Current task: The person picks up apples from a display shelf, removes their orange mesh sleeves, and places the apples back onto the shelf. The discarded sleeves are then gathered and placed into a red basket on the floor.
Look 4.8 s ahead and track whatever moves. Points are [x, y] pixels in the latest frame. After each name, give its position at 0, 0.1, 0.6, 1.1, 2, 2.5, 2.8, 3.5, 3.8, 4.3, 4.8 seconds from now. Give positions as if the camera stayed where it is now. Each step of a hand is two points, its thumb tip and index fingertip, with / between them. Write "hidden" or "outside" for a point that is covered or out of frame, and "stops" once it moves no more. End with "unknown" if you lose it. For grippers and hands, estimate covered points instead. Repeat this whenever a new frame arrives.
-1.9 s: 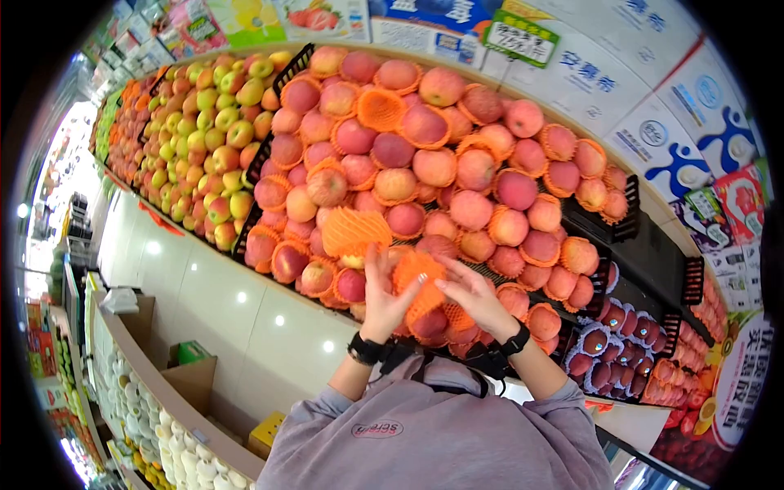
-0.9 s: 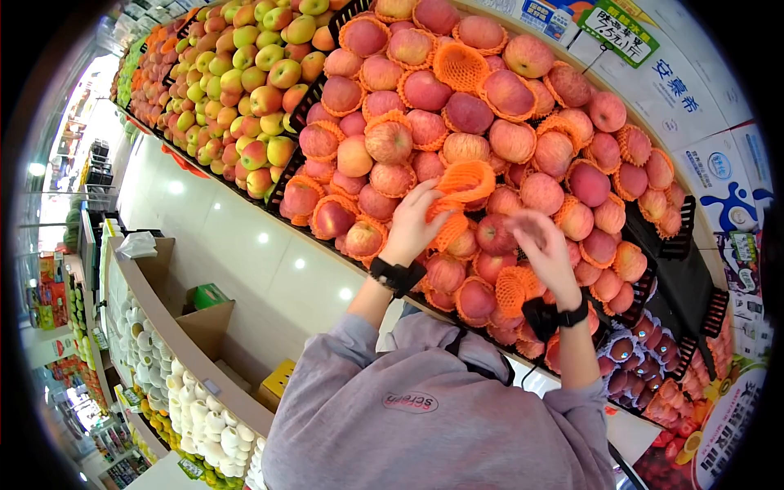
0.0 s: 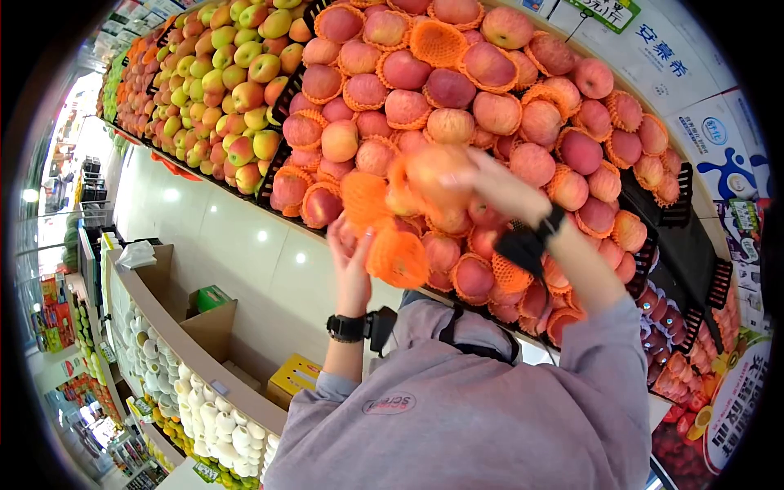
bunch of orange mesh sleeves: [383, 233] [415, 243] [467, 328] [415, 283] [350, 210] [351, 198] [376, 219] [466, 269] [481, 272] [516, 287] [478, 301]
yellow-red striped apple in a sleeve: [439, 175] [464, 240] [473, 295] [460, 235] [417, 169] [425, 172] stops
dark red apple: [488, 211] [488, 211] [488, 211] [488, 211] [488, 211] [488, 211] [503, 204] [512, 288] [521, 303] [558, 299] [530, 277]
orange mesh sleeve: [511, 272] [511, 272] [511, 272] [511, 272] [511, 272] [511, 272] [511, 272] [511, 272] [511, 272] [563, 266] [513, 254]
left hand: [369, 234]/[351, 217] [406, 250]/[389, 222] [466, 300]/[459, 270] [404, 281]/[394, 258] [337, 207]/[339, 187] [334, 192]/[335, 177] [357, 209]/[366, 196] [507, 260]/[507, 245] [518, 260]/[510, 249] [552, 278]/[554, 262] [508, 282]/[507, 252]
right hand: [437, 183]/[425, 150] [466, 253]/[445, 216] [477, 316]/[477, 274] [445, 260]/[462, 210] [415, 193]/[407, 153] [500, 189]/[523, 183] [503, 204]/[528, 186] [518, 287]/[524, 279] [525, 299]/[540, 292] [565, 295]/[577, 297] [553, 291]/[544, 272]

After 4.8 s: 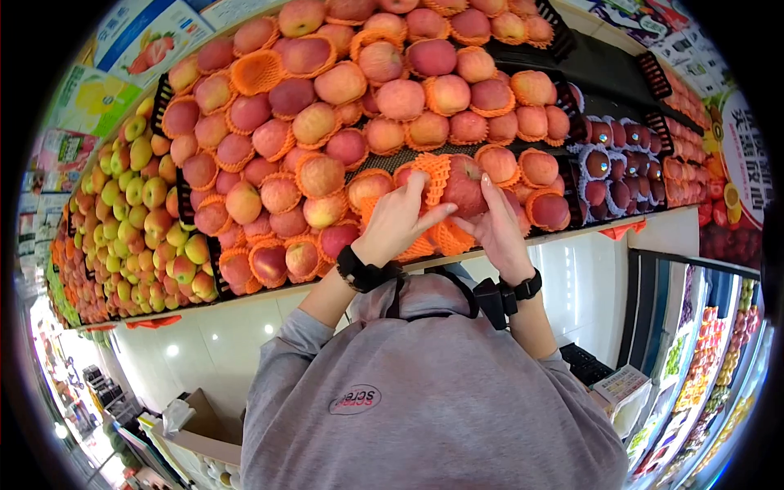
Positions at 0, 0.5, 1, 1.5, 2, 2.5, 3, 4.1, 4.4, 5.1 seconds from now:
bunch of orange mesh sleeves: [431, 240] [372, 269] [374, 286] [376, 211] [383, 217] [363, 230] [312, 231] [337, 145] [312, 146] [311, 141]
dark red apple: [461, 186] [360, 203] [388, 238] [369, 150] [368, 163] [374, 162] stops
orange mesh sleeve: [430, 179] [369, 213] [385, 240] [368, 153] [367, 162] [374, 164] stops
large pink-red apple in a sleeve: [306, 55] [306, 55] [306, 55] [306, 55] [306, 55] [306, 55] [306, 55] [298, 55] [314, 20] [349, 122]
left hand: [444, 205]/[424, 181] [319, 209]/[349, 181] [356, 232]/[364, 236] [350, 173]/[339, 156] [366, 185]/[346, 152] [343, 197]/[325, 164] [285, 201]/[289, 184] [328, 114]/[335, 102] [320, 115]/[340, 100] [317, 103]/[339, 83]
right hand: [488, 181]/[471, 173] [360, 244]/[374, 182] [382, 263]/[382, 214] [361, 176]/[361, 134] [372, 182]/[365, 140] [385, 171]/[380, 114] [376, 84]/[359, 34] [303, 75]/[285, 40] [310, 37]/[305, 5] [365, 140]/[332, 103]

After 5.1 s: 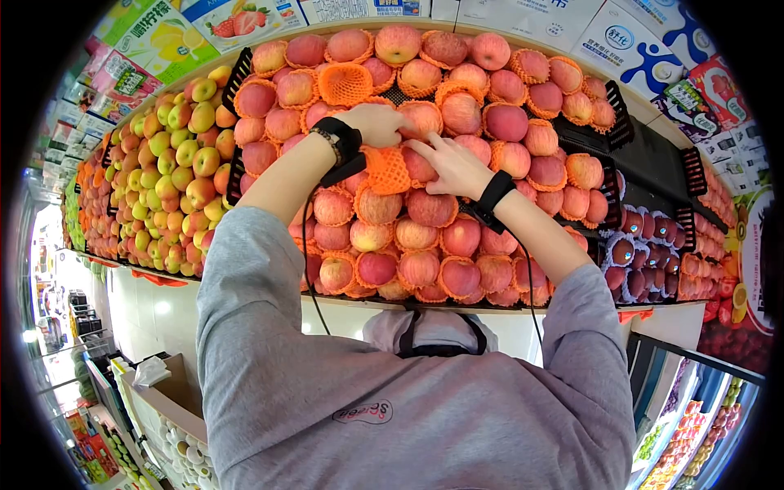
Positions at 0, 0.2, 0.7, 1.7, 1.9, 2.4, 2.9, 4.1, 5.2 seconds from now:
bunch of orange mesh sleeves: [380, 169] [386, 159] [381, 141] [380, 129] [382, 131] [348, 199] [381, 198] [498, 190] [367, 242]
left hand: [396, 136]/[419, 123] [411, 132]/[404, 105] [416, 137]/[409, 105] [414, 122]/[411, 96] [410, 115]/[405, 90] [373, 165]/[355, 147] [414, 179]/[409, 141] [542, 184]/[534, 158] [327, 221]/[324, 211]
right hand: [430, 185]/[410, 141] [432, 185]/[412, 141] [431, 184]/[418, 142] [430, 176]/[417, 135] [430, 178]/[418, 136] [413, 185]/[418, 133] [559, 170]/[564, 142] [580, 183]/[580, 150] [439, 165]/[437, 159]

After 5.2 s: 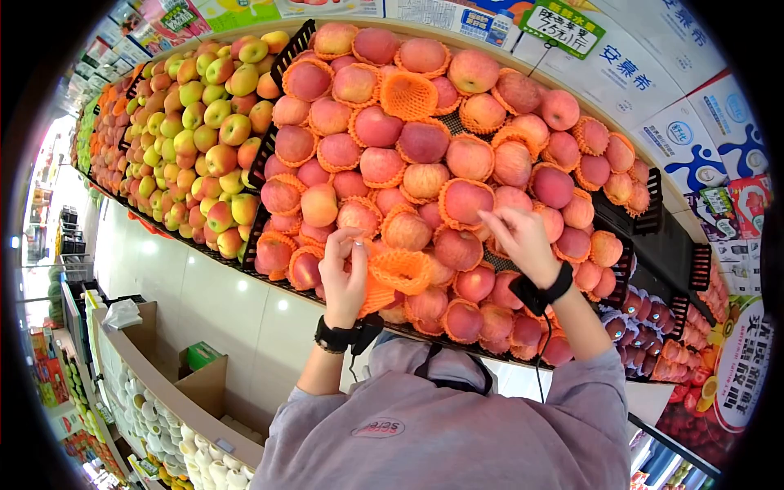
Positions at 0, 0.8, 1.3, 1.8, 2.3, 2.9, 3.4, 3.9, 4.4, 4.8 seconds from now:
bunch of orange mesh sleeves: [392, 274] [532, 236] [620, 219] [632, 228] stops
pink apple: [559, 109] [559, 109] [559, 109] [556, 107] [650, 245] [627, 313] [636, 310] [569, 292] [543, 295] [529, 285]
orange mesh sleeve: hidden hidden hidden hidden [616, 219] [617, 222] [596, 270] [561, 291] [543, 290] [531, 296]
left hand: [358, 244]/[357, 233] [447, 249]/[451, 218] [460, 258]/[465, 244] [471, 277]/[480, 269] [550, 263]/[558, 257] [607, 226]/[607, 213] [577, 242]/[590, 244] [538, 264]/[555, 259] [537, 285]/[540, 264] [504, 255]/[527, 259]
right hand: [486, 221]/[484, 213] [527, 254]/[538, 220] [613, 220]/[648, 206] [553, 119]/[555, 85] [667, 256]/[654, 233] [641, 326]/[633, 305] [626, 334]/[656, 290] [566, 320]/[587, 288] [567, 288]/[563, 269] [553, 292]/[553, 265]

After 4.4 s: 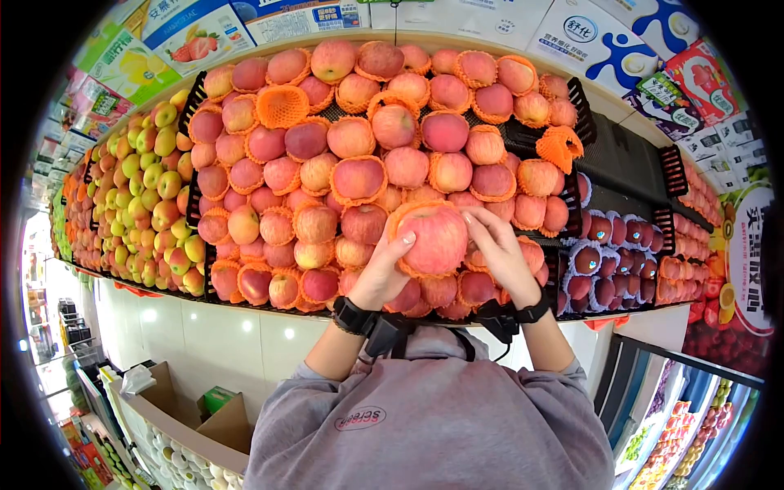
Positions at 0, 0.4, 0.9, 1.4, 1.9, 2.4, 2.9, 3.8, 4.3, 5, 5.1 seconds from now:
pink apple: [432, 239] [419, 234] [402, 230] [407, 228] [434, 88] [427, 56] stops
orange mesh sleeve: [423, 233] [421, 244] [429, 240] [408, 230] [429, 88] [423, 57] [417, 54] [426, 57] stops
red striped apple: [393, 126] [393, 126] [393, 126] [393, 126] [393, 126] [393, 126] [393, 126] [401, 125] [416, 119] [378, 196] [386, 203]
orange mesh sleeve: [393, 103] [393, 103] [393, 103] [393, 103] [393, 103] [393, 103] [393, 103] [387, 104] [380, 132] [380, 210] [387, 215]
left hand: [408, 229]/[424, 209] [377, 212]/[418, 210] [370, 216]/[400, 205] [391, 221]/[394, 200] [433, 69]/[437, 69] [389, 49]/[379, 43] [321, 144]/[319, 135] [379, 105]/[379, 100] [354, 121]/[355, 110] [368, 196]/[370, 168] [370, 205]/[370, 171]
right hand: [464, 224]/[456, 206] [452, 234]/[444, 206] [467, 229]/[461, 205] [447, 230]/[442, 204] [440, 118]/[430, 48] [433, 70]/[427, 32] [418, 85]/[409, 42] [383, 145]/[398, 105] [403, 149]/[431, 90] [388, 229]/[400, 133] [391, 236]/[408, 144]

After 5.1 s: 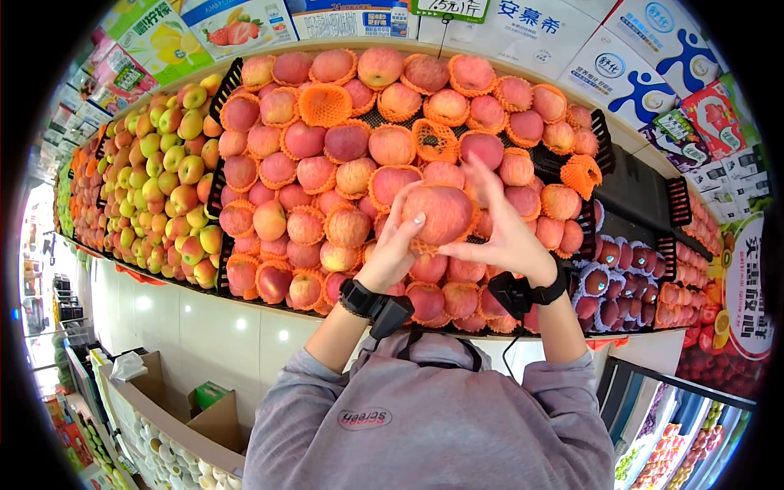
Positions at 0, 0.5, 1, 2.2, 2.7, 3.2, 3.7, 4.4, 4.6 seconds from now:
bunch of orange mesh sleeves: [581, 175] [581, 175] [581, 175] [581, 175] [581, 175] [581, 175] [581, 175] [605, 177] [501, 260]
red striped apple: [437, 214] [441, 249] [434, 217] [430, 132] [435, 139] stops
orange mesh sleeve: [437, 225] [436, 236] [428, 208] [424, 132] [428, 137] [437, 137] stops
orange mesh sleeve: [325, 104] [325, 104] [325, 104] [325, 104] [319, 104] [286, 130] [347, 260] [399, 302] [453, 308]
left hand: [425, 214]/[421, 181] [442, 264]/[430, 209] [441, 217]/[423, 194] [400, 151]/[397, 124] [375, 119]/[370, 102] [270, 132]/[264, 117] [314, 259]/[331, 237] [390, 290]/[407, 272] [447, 298]/[447, 260]
right hand: [447, 246]/[468, 161] [459, 224]/[450, 218] [438, 251]/[445, 188] [430, 146]/[428, 114] [432, 153]/[430, 115] [531, 211]/[533, 195] [435, 252]/[429, 238] [599, 184]/[611, 176] [516, 271]/[527, 246]

